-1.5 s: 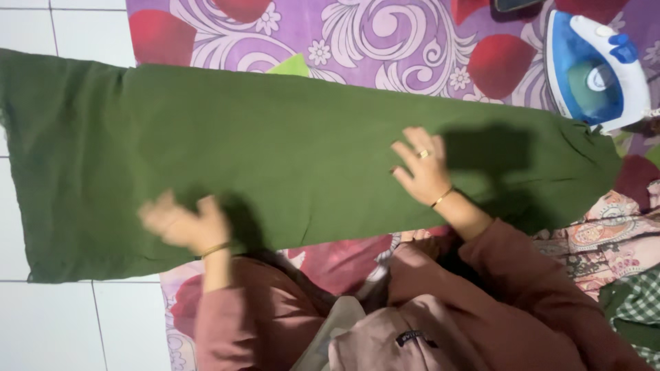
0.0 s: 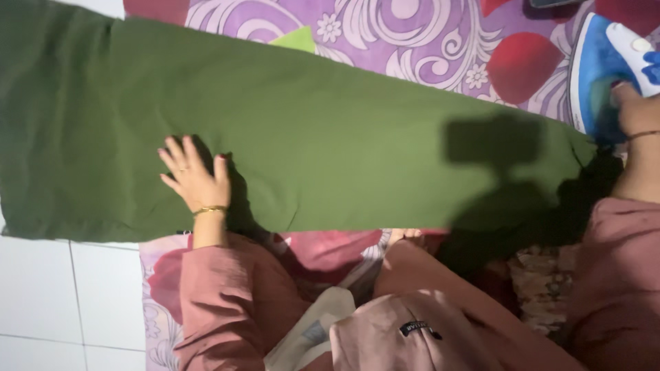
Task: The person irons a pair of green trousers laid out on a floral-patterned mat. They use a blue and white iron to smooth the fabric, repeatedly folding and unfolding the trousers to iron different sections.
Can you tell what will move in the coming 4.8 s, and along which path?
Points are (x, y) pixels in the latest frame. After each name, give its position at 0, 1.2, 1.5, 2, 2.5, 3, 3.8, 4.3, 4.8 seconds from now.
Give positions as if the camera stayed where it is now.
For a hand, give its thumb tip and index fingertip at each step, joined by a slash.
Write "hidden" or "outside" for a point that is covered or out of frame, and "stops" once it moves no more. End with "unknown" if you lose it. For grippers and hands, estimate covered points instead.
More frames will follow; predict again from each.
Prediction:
blue and white iron: (610, 78) (416, 202) (404, 205) (344, 213) (379, 209) (338, 216) (314, 210) (301, 205) (330, 222)
left hand: (222, 157)/(185, 135) (174, 176)/(137, 167) (163, 175)/(125, 167) stops
right hand: (625, 87)/(626, 85) (417, 220)/(431, 196) (407, 225)/(421, 203) (352, 237)/(363, 209) (376, 228)/(401, 212) (338, 238)/(351, 211) (338, 227)/(346, 201) (324, 221)/(332, 195) (353, 243)/(360, 220)

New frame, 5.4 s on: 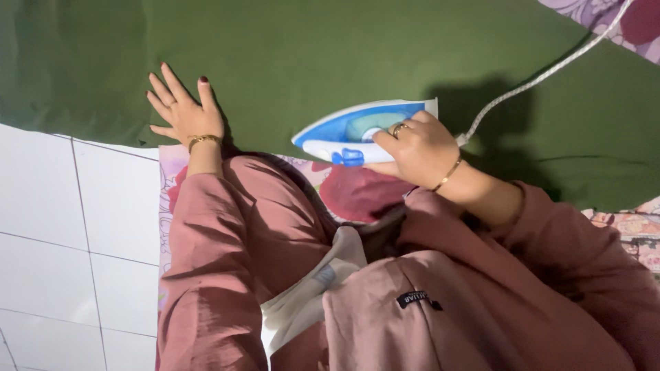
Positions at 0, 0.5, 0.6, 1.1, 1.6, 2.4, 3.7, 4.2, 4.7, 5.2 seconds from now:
blue and white iron: (366, 133) (337, 146) (335, 151) (325, 147) (364, 68) (519, 43) outside outside outside outside
left hand: (203, 81)/(162, 65) (207, 87)/(167, 70) (208, 87)/(166, 70) (201, 84)/(158, 67) (201, 86)/(157, 70) (199, 92)/(154, 77) (207, 96)/(169, 81) (210, 95)/(169, 78) (203, 97)/(163, 82) (190, 95)/(152, 87)
right hand: (369, 168)/(378, 141) (365, 174)/(373, 147) (363, 179)/(374, 154) (343, 173)/(349, 143) (383, 94)/(409, 71) (509, 82)/(530, 72) (359, 32)/(385, 7) outside (459, 13)/(495, 15) (580, 47)/(605, 45)

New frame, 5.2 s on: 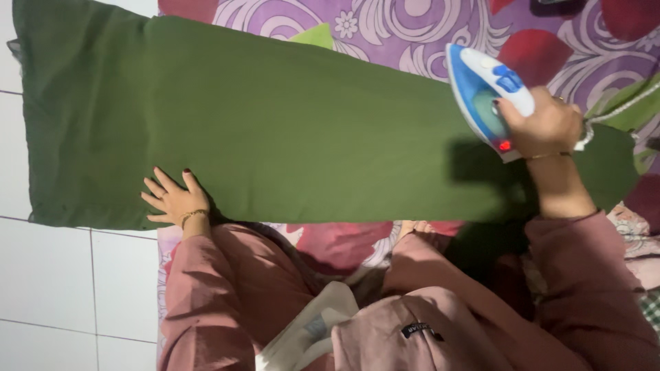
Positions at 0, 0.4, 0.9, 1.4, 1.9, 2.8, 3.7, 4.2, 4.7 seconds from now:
green trousers: (309, 134) (309, 134) (324, 137) (337, 140) (303, 134) (323, 178) (308, 143) (304, 145) (334, 159)
blue and white iron: (493, 98) (579, 84) (629, 110) stops
left hand: (188, 173)/(155, 169) (189, 174)/(157, 174) (172, 204)/(158, 230) (171, 206)/(184, 195) (159, 203)/(170, 193) (140, 230)/(154, 221) (12, 80)/(19, 83) (38, 98)/(30, 112) unknown
right hand: (505, 110)/(525, 106) (594, 101)/(621, 92) (574, 178)/(587, 167) (509, 273)/(530, 264) (495, 277)/(508, 269) (366, 272)/(359, 253) (408, 189)/(402, 170) (374, 196)/(377, 157) (381, 191)/(387, 160)

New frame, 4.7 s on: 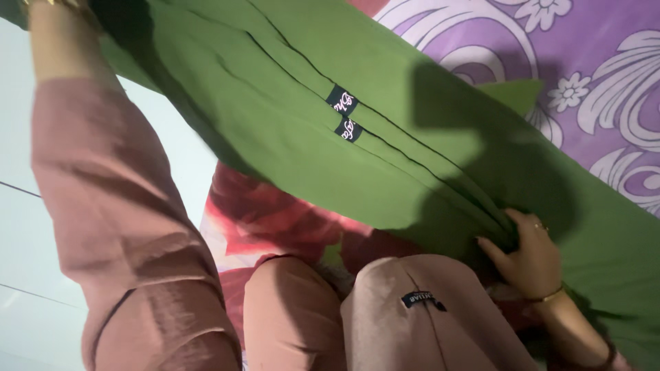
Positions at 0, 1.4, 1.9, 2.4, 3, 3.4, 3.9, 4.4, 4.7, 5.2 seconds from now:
green trousers: (412, 160) (427, 153) (426, 153) (436, 152) (430, 152) (470, 168) (533, 200) (585, 227) (617, 237) (568, 199)
right hand: (481, 241)/(509, 209) (511, 231)/(522, 215) (512, 235)/(522, 219) (565, 234)/(565, 225) (533, 240)/(559, 216) (560, 243)/(594, 228) (612, 367)/(643, 357) outside outside outside

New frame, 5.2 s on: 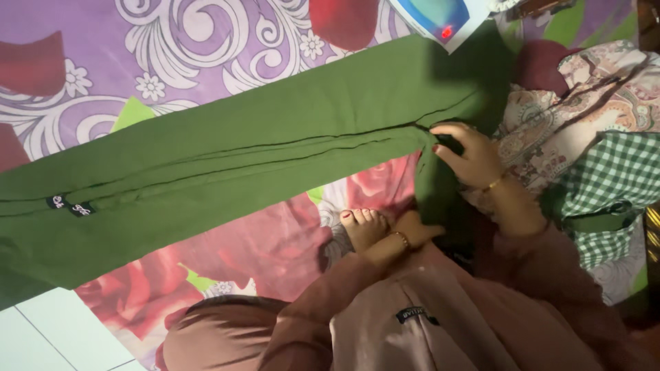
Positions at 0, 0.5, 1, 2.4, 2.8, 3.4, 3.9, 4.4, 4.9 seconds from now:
green trousers: (247, 149) (245, 154) (248, 154) (250, 159) (252, 159) (244, 170) (245, 169) (246, 170) (226, 169)
blue and white iron: (438, 13) (438, 13) (438, 13) (438, 13) (438, 13) (438, 13) (438, 13) (438, 13) (403, 12)
left hand: (443, 232)/(431, 230) (369, 66)/(391, 54) (344, 83)/(359, 63) (229, 169)/(221, 151) (241, 163)/(203, 142) (220, 183)/(207, 168) (213, 179)/(200, 158) (219, 185)/(194, 173) (219, 179)/(198, 153)
right hand: (438, 147)/(437, 130) (463, 104)/(454, 101) (496, 100)/(497, 88) (481, 99)/(485, 90) (466, 110)/(468, 104) (488, 113)/(485, 106) (484, 117)/(484, 108) (479, 118)/(480, 97) outside

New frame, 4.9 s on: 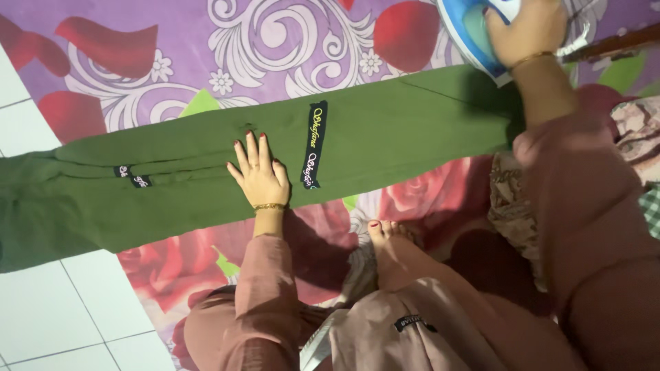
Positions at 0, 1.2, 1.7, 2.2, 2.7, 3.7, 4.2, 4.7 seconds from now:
blue and white iron: (480, 31) (386, 131) (448, 96) (383, 160) (458, 146) (321, 146) (293, 150) (288, 153)
left hand: (276, 162)/(263, 135) (273, 166)/(259, 138) (273, 164)/(258, 137) (275, 162)/(259, 135) (273, 164)/(257, 138) (283, 234)/(243, 230) (311, 239)/(288, 217) (349, 229)/(340, 198)
right hand: (495, 18)/outside (372, 159)/(395, 130) (436, 95)/(468, 82) (371, 185)/(388, 157) (465, 157)/(482, 138) (330, 164)/(346, 133) (301, 166)/(314, 139) (295, 167)/(307, 139)

